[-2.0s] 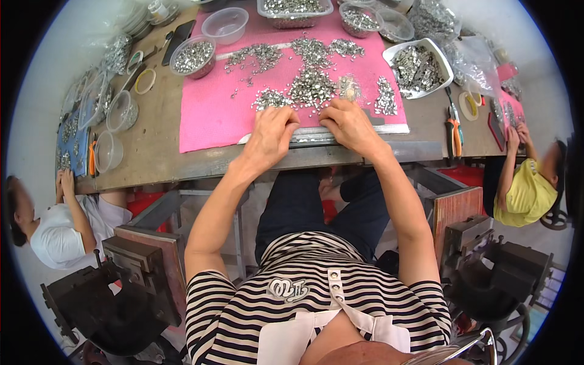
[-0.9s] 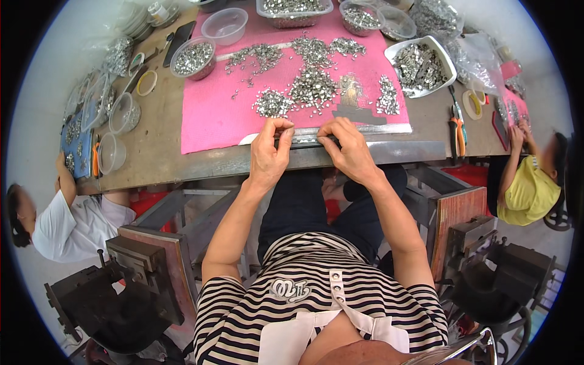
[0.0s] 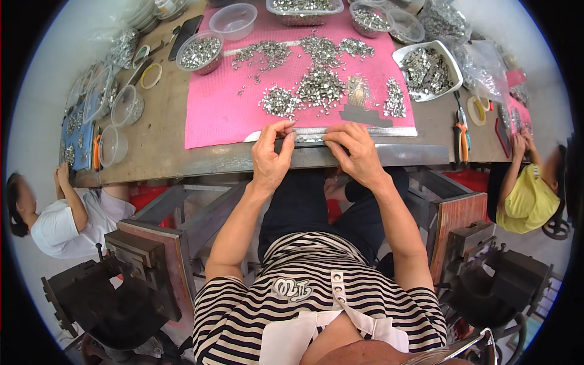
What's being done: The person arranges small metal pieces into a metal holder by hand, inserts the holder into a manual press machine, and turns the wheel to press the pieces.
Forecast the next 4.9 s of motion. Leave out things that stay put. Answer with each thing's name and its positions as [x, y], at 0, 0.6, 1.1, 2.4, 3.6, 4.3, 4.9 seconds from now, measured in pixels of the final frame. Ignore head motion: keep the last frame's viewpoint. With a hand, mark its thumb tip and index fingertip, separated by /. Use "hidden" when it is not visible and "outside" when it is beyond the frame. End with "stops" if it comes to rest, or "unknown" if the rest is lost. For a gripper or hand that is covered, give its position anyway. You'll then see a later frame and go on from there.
left hand: [292, 135]/[290, 124] [190, 113]/[185, 106] [219, 106]/[219, 99] [237, 91]/[234, 89] [300, 123]/[299, 121] [305, 137]/[305, 136] [311, 144]/[311, 139]
right hand: [331, 142]/[330, 137] [381, 126]/[378, 122] [334, 244]/[317, 256] [403, 154]/[385, 143] [330, 117]/[332, 113] [334, 121]/[335, 118] [330, 139]/[332, 135]

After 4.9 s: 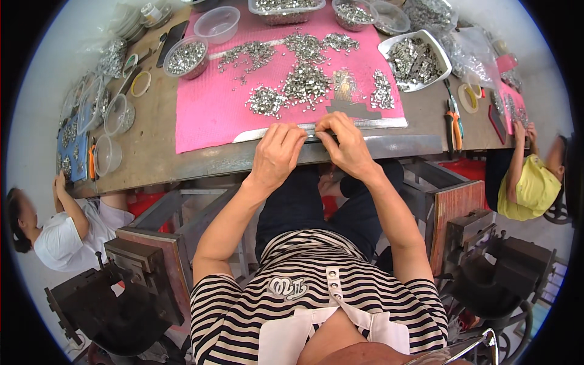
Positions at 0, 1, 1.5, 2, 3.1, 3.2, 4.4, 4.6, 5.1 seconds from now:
left hand: [301, 139]/[301, 134] [299, 138]/[296, 132] [237, 88]/[233, 87] [228, 91]/[225, 90] [292, 117]/[292, 115] [292, 117]/[292, 115] [314, 142]/[315, 134] [297, 127]/[297, 119] [241, 83]/[235, 81]
right hand: [320, 133]/[322, 129] [320, 110]/[317, 104] [314, 101]/[316, 99] [330, 110]/[328, 106] [326, 135]/[329, 131] [327, 135]/[329, 131] [521, 289]/[452, 320] [517, 315]/[455, 325] [513, 332]/[445, 335]

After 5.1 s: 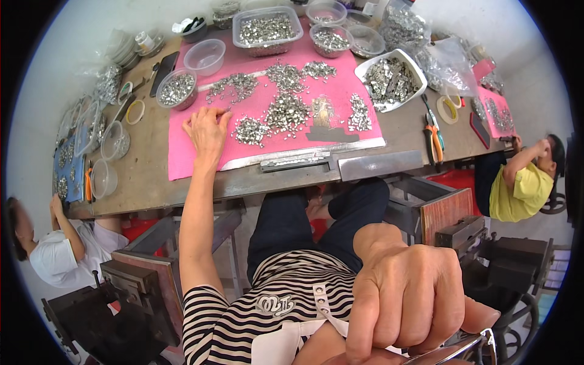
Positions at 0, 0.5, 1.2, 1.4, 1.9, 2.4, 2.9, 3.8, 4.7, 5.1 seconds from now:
left hand: [226, 114]/[220, 112] [224, 113]/[220, 113] [284, 131]/[283, 130] [232, 113]/[230, 110] [230, 113]/[224, 114] [265, 124]/[263, 123] [284, 140]/[284, 137] [282, 133]/[282, 125] [323, 136]/[323, 131] [309, 133]/[308, 129]
right hand: [500, 323]/[424, 335] [385, 148]/[361, 165] [319, 138]/[321, 137] [305, 140]/[304, 138] [300, 144]/[299, 141] [298, 143]/[301, 139] [309, 159]/[312, 155] [335, 141]/[334, 137] [344, 139]/[343, 133] [339, 137]/[337, 131]

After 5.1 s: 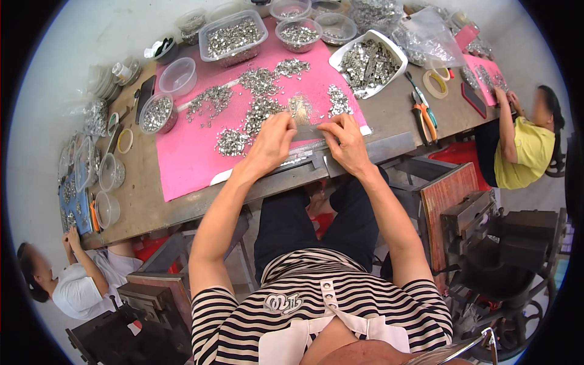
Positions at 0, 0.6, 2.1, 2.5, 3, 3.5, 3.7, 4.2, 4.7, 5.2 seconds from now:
long metal holder: [296, 161] [296, 161] [290, 161] [290, 161] [292, 158] [284, 158] [287, 160] [452, 212] [451, 215] [455, 216]
left hand: [292, 134]/[291, 130] [276, 154]/[276, 149] [292, 165]/[288, 153] [289, 168]/[285, 153] [290, 167]/[286, 152] [259, 176]/[247, 161] [266, 171]/[259, 159] [456, 190]/[466, 182] [474, 206]/[479, 201] [452, 244]/[473, 210]
right hand: [324, 132]/[320, 127] [314, 130]/[313, 128] [303, 157]/[303, 153] [302, 156]/[301, 153] [306, 161]/[303, 153] [318, 170]/[314, 144] [326, 177]/[327, 152] [453, 245]/[466, 244] [463, 260]/[474, 264] [484, 342]/[480, 347]

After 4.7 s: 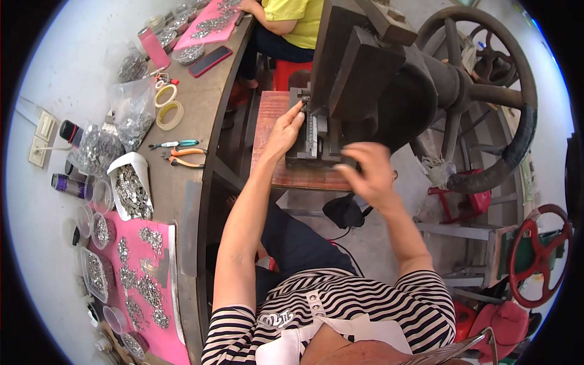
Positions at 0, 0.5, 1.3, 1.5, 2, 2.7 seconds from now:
black press handwheel: [474, 94] [477, 97] [477, 102] [478, 107] [477, 109] [472, 93]
left hand: [302, 114]/[304, 100] [327, 165]/[306, 118] [333, 153]/[315, 110] [335, 154]/[317, 110] [307, 140]/[301, 114] [306, 113]/[314, 97]
right hand: [345, 167]/[356, 155] [484, 156]/[488, 163] [513, 122]/[516, 124] [517, 69]/[516, 70] [517, 105]/[524, 96] [511, 45]/[508, 32]

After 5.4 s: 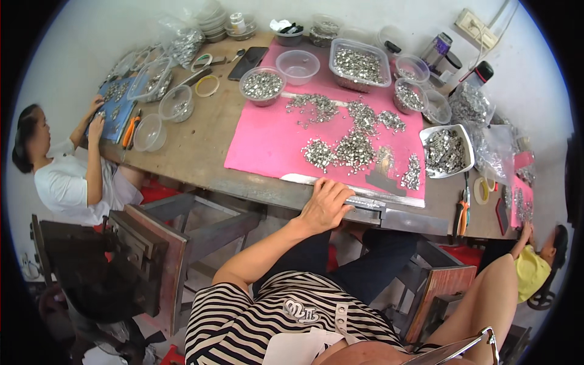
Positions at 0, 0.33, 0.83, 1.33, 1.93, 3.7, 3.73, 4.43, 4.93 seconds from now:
long metal holder: [358, 205] [357, 200] [359, 201] [366, 205] [360, 201] [345, 192] [347, 192] stops
left hand: [350, 207]/[351, 193] [351, 205]/[353, 191] [353, 206]/[354, 191] [356, 208]/[358, 194] [350, 204]/[353, 191] [333, 199]/[332, 179] [333, 199]/[331, 179] unknown

